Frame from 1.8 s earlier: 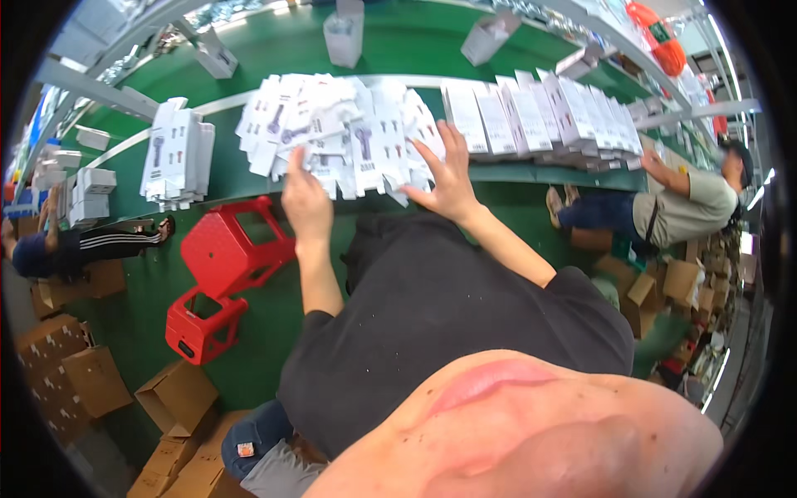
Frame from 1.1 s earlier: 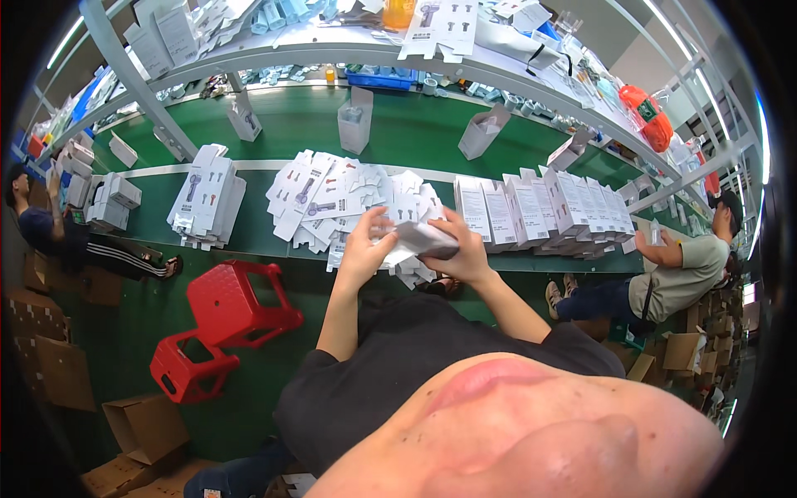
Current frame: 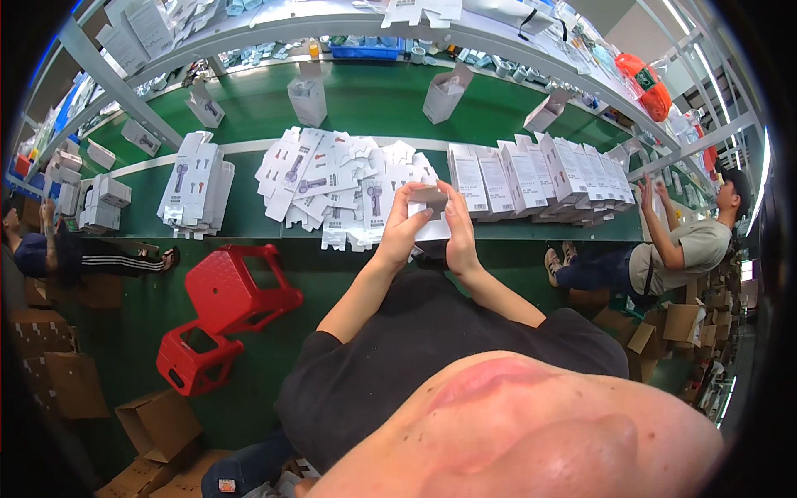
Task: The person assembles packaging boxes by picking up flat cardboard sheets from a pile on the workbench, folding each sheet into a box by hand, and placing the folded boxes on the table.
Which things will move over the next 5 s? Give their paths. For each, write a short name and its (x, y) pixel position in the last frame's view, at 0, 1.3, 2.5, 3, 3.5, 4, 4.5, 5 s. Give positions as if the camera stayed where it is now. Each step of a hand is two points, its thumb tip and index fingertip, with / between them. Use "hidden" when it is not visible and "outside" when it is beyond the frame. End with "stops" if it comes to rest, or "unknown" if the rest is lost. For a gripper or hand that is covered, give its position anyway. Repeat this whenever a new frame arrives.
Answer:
white printed packaging box: (430, 214) (442, 217) (510, 178) stops
white printed packaging box: hidden hidden hidden (439, 142) (438, 174) (452, 199) (445, 183) (499, 210)
left hand: (427, 211)/(425, 184) (443, 232)/(444, 206) (320, 214)/(315, 196) (358, 178)/(380, 160) (394, 200)/(397, 171) (402, 234)/(400, 209) (396, 202)/(402, 186) (461, 225)/(450, 157)
right hand: (450, 207)/(437, 187) (452, 216)/(447, 195) (404, 223)/(431, 178) (427, 190)/(435, 157) (417, 219)/(427, 170) (412, 247)/(419, 174) (406, 236)/(423, 159) (470, 223)/(479, 166)

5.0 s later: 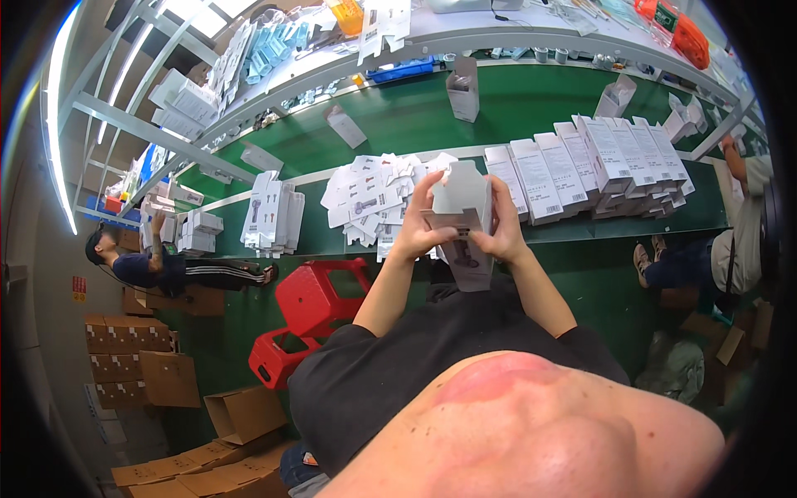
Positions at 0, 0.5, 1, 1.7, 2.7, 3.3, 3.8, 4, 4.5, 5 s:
white printed packaging box: (463, 224) (469, 225) (487, 236) (468, 225) (503, 173) stops
white printed packaging box: hidden hidden hidden hidden (389, 195) (418, 223) (435, 223) (439, 221) (424, 220) (434, 213)
left hand: (453, 240)/(444, 173) (469, 217)/(468, 194) (472, 237)/(478, 227) (473, 259)/(457, 208) (398, 207)/(385, 191) (406, 251)/(411, 219) (409, 252)/(410, 220) (414, 246)/(417, 217) (403, 225)/(406, 180) (440, 228)/(413, 195)
right hand: (469, 236)/(480, 174) (483, 214)/(480, 193) (499, 225)/(486, 205) (468, 226)/(474, 199) (504, 213)/(512, 190) (415, 263)/(415, 192) (426, 255)/(407, 206) (431, 254)/(410, 204) (430, 241)/(430, 191) (439, 206)/(433, 182)

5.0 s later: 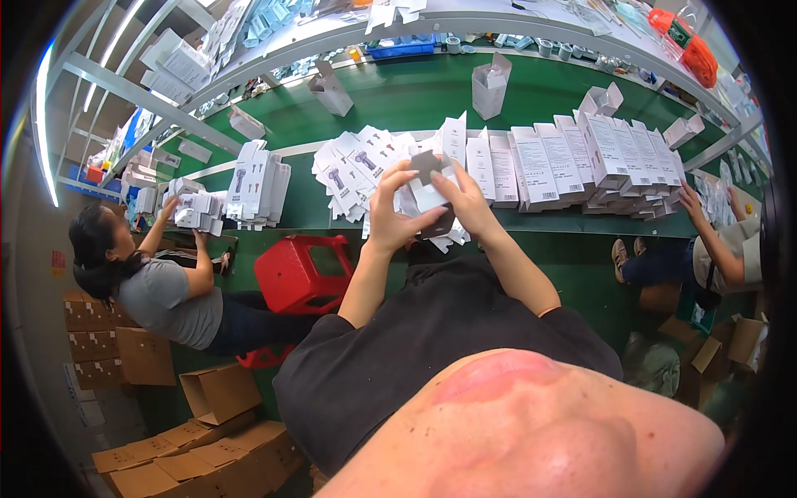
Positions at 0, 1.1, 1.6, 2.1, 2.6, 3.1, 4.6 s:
white printed packaging box: (453, 141) (453, 141) (451, 148) (454, 148) (443, 155) (451, 160) (471, 174)
white printed packaging box: (430, 189) (455, 201) (595, 165) (590, 159) stops
white printed packaging box: (479, 164) (479, 164) (479, 164) (479, 164) (481, 160) (492, 163) (502, 170)
left hand: (434, 205)/(410, 168) (452, 236)/(440, 178) (455, 163)/(428, 154) (461, 170)/(435, 156) (444, 182)/(429, 169) (450, 186)/(433, 173) (462, 173)/(464, 169)
right hand: (436, 183)/(430, 158) (453, 202)/(458, 170) (586, 176)/(596, 162) (467, 214)/(472, 199) (474, 190)/(475, 174) (495, 194)/(497, 177) (488, 217)/(487, 212)

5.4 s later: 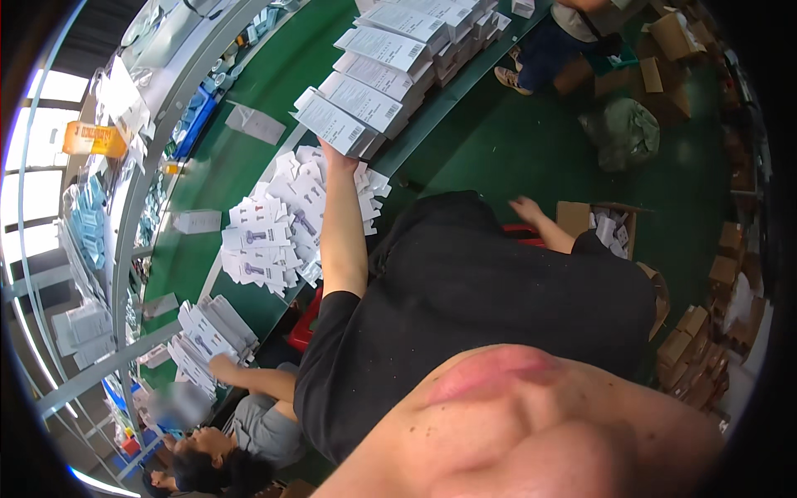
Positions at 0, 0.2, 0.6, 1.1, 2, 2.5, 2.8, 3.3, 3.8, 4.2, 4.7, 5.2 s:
white printed packaging box: (331, 123) (340, 106) (367, 89) (331, 114) stops
white printed packaging box: hidden hidden hidden (290, 201) (288, 209) (313, 213) (309, 199) (325, 194) (336, 198) (395, 54) (372, 55) (372, 55)
left hand: (320, 119)/(339, 107) (327, 102)/(349, 91) (359, 87)/(359, 92) (303, 183)/(280, 181) (301, 234)/(289, 224) (292, 232)/(264, 206) (336, 215)/(280, 196) (332, 201)/(329, 186) (361, 211)/(311, 189) (292, 228)/(272, 224) (291, 274)/(268, 259) (264, 282)/(255, 277)
right hand: (507, 200)/(513, 202) (533, 254)/(540, 259) (522, 223)/(524, 230) (500, 199)/(504, 206) (330, 233)/(281, 171) (338, 217)/(308, 170) (317, 173)/(302, 172) (334, 173)/(314, 167) (337, 208)/(316, 170) (404, 70)/(404, 52) (380, 159)/(373, 153) (355, 222)/(341, 213)

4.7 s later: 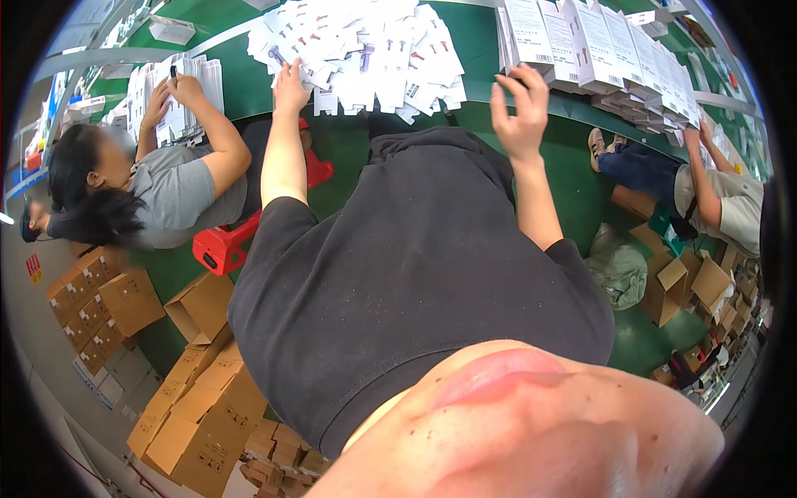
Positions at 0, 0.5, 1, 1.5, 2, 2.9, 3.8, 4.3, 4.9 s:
white printed packaging box: hidden (317, 51) (422, 69) (427, 60) (411, 36) (424, 51) (471, 12) (493, 22) (503, 19)
left hand: (302, 86)/(298, 57) (289, 73)/(286, 60) (373, 85)/(362, 58) (382, 59)/(374, 18) (398, 47)/(392, 17) (419, 84)/(425, 41) (412, 88)/(413, 77) (326, 63)/(315, 48) (310, 82)/(301, 59)
right hand: (498, 88)/(501, 78) (422, 103)/(420, 85) (379, 112)/(405, 22) (410, 89)/(431, 26) (422, 45)/(421, 14) (418, 78)/(433, 29) (467, 47)/(467, 28) (481, 39)/(486, 22) (495, 47)/(505, 30)

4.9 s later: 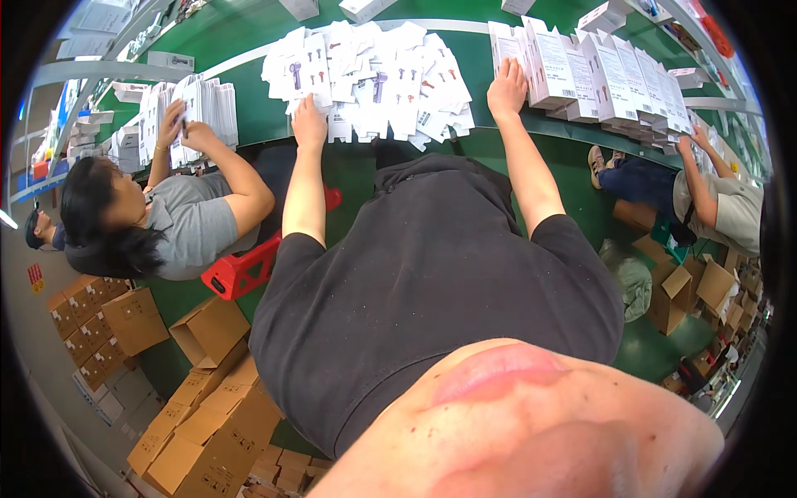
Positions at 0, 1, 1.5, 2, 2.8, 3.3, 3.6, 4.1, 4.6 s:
white printed packaging box: (308, 72) (316, 84) (400, 104) (437, 84) (445, 91) (454, 106) (479, 50) (478, 55) (480, 65)
white printed packaging box: hidden hidden hidden hidden hidden hidden (321, 72) (305, 82) (394, 122)
left hand: (319, 116)/(310, 93) (339, 117)/(335, 85) (380, 103)/(378, 84) (444, 107)/(424, 53) (432, 97)/(436, 90) (435, 126)/(436, 86) (341, 73)/(325, 61) (322, 134)/(312, 123) (364, 120)/(360, 112)
right hand: (498, 75)/(507, 58) (408, 115)/(408, 72) (403, 134)/(400, 72) (448, 72)/(441, 44) (451, 87)/(442, 63) (451, 121)/(458, 95) (464, 86)/(472, 67) (467, 88)/(485, 65) (413, 141)/(396, 89)

